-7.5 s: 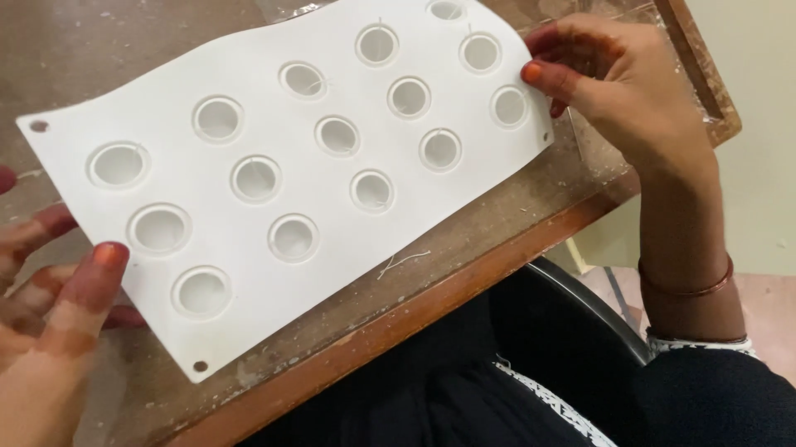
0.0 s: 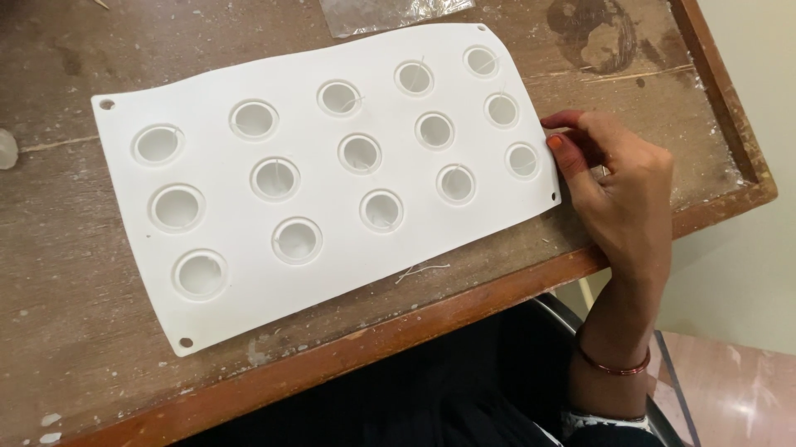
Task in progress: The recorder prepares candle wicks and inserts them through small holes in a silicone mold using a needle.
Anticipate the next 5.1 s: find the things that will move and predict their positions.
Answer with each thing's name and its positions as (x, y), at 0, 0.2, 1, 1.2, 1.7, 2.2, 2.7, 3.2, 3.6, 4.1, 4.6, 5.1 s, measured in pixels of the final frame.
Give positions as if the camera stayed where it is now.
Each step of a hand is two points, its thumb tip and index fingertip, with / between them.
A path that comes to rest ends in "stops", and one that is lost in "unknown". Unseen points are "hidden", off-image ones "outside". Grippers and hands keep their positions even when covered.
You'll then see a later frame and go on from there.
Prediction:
white silicone mold: (359, 153) (364, 153) (349, 161) (338, 167) stops
right hand: (553, 137)/(553, 118) (552, 140)/(553, 122) (547, 159)/(550, 134) (562, 153)/(566, 129) (402, 177)/(385, 152) (356, 183)/(345, 160) (355, 175)/(350, 144) (573, 147)/(576, 117) (591, 160)/(613, 122) (581, 170)/(578, 152) (469, 99)/(463, 73) (410, 107)/(405, 87)

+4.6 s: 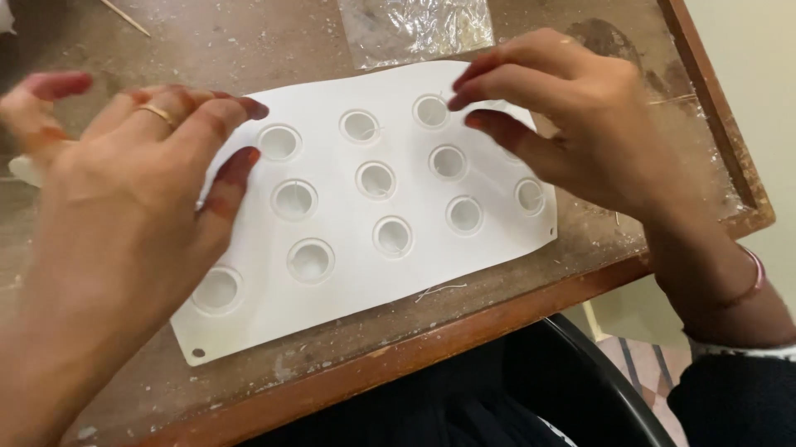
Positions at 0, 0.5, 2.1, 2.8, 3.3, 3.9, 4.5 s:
white silicone mold: (376, 180) (376, 180) (266, 154) (289, 116) (275, 156) (284, 170) (320, 173)
long metal needle: (595, 157) (595, 157) (595, 157) (608, 164) (566, 143) (506, 114) hidden
left hand: (243, 166)/(243, 125) (243, 171)/(219, 129) (357, 279)/(359, 222) (234, 124)/(224, 112) (333, 240)/(322, 202) (122, 253)/(36, 192) (94, 221)/(34, 163)
right hand: (468, 120)/(463, 99) (418, 128)/(416, 111) (586, 49)/(571, 46) (617, 183)/(624, 169) (610, 183)/(618, 171) (507, 145)/(500, 130) (503, 122)/(497, 107)

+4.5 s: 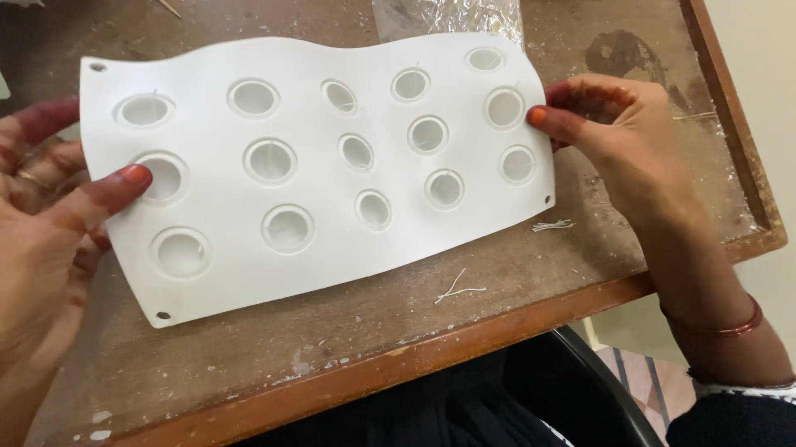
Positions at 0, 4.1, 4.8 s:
white silicone mold: (356, 151) (474, 71) (474, 71)
long metal needle: hidden (680, 29) (448, 242)
left hand: (132, 176)/(80, 114) (217, 363)/(214, 340) (319, 294)/(350, 249)
right hand: (541, 118)/(536, 103) (664, 95)/(653, 80) (498, 246)/(486, 223)

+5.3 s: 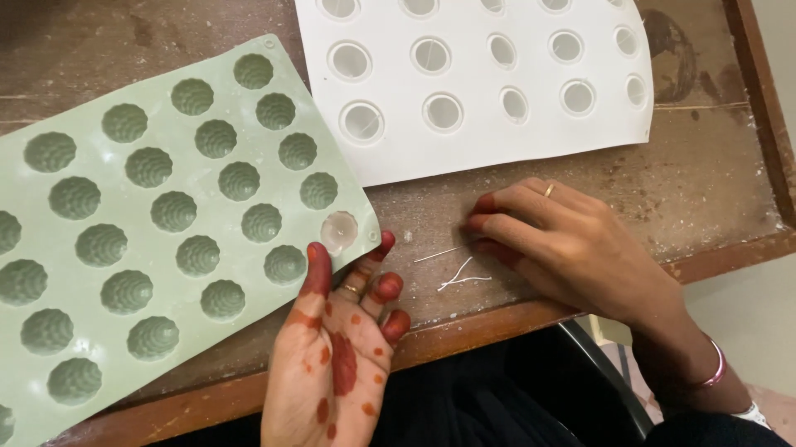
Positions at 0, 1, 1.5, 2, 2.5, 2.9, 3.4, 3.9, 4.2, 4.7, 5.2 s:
green silicone mold: (122, 227) (162, 240) (173, 231) (169, 227) (169, 230) (174, 236) (173, 234) (177, 222) (186, 219) (176, 217) (179, 233)
small translucent wax candle: (340, 231) (385, 257) (414, 319) (434, 256) (443, 274) (494, 210) (535, 203) (585, 190) (629, 179) stops
left hand: (305, 251)/(351, 225) (343, 267)/(335, 233) (352, 258)/(356, 229) (353, 263)/(347, 226) (371, 267)/(341, 228) (373, 275)/(340, 235) (374, 275)/(348, 236) (358, 278)/(358, 243) (363, 293)/(388, 258) (381, 312)/(382, 261) (378, 336)/(382, 311)
right hand: (481, 252)/(473, 228) (422, 248)/(412, 230) (415, 237)/(404, 222) (452, 290)/(437, 228) (457, 295)/(442, 253) (514, 231)/(486, 185) (545, 229)/(528, 188) (575, 216)/(578, 180) (439, 268)/(416, 242) (411, 264)/(407, 226) (414, 272)/(392, 242)

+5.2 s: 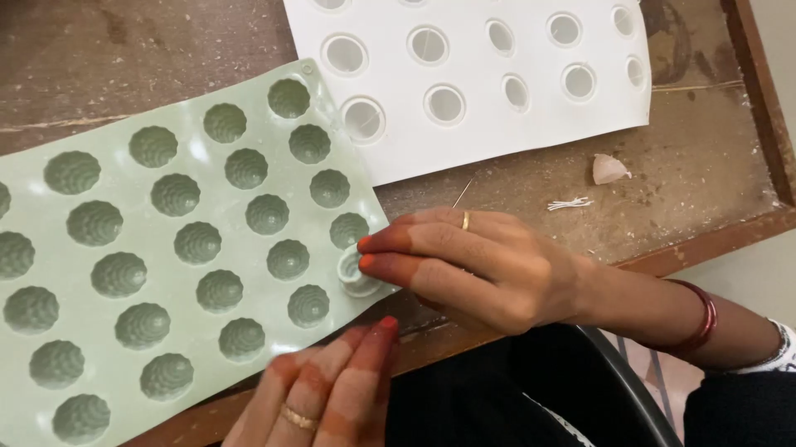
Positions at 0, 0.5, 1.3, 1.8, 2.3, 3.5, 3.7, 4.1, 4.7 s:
green silicone mold: (139, 255) (145, 256) (146, 268) (146, 259) (141, 264) (116, 238) stops
long metal needle: (459, 199) (459, 199) (459, 199) (459, 199) (459, 199) (441, 259) (438, 269) (434, 255) (429, 236)
left hand: (367, 341)/(370, 316) (331, 308)/(344, 265) (361, 306)/(367, 274) (356, 319)/(365, 275) (354, 304)/(357, 275) (437, 288)/(422, 267) (405, 274)/(407, 267) (411, 266)/(415, 251) (378, 269)/(383, 250)
right hand: (401, 277)/(377, 248) (400, 273)/(382, 252) (406, 280)/(403, 263) (456, 244)/(431, 233) (451, 259)/(439, 242) (448, 283)/(448, 249) (450, 280)/(453, 250) (450, 253)/(452, 231) (610, 162)/(619, 149)

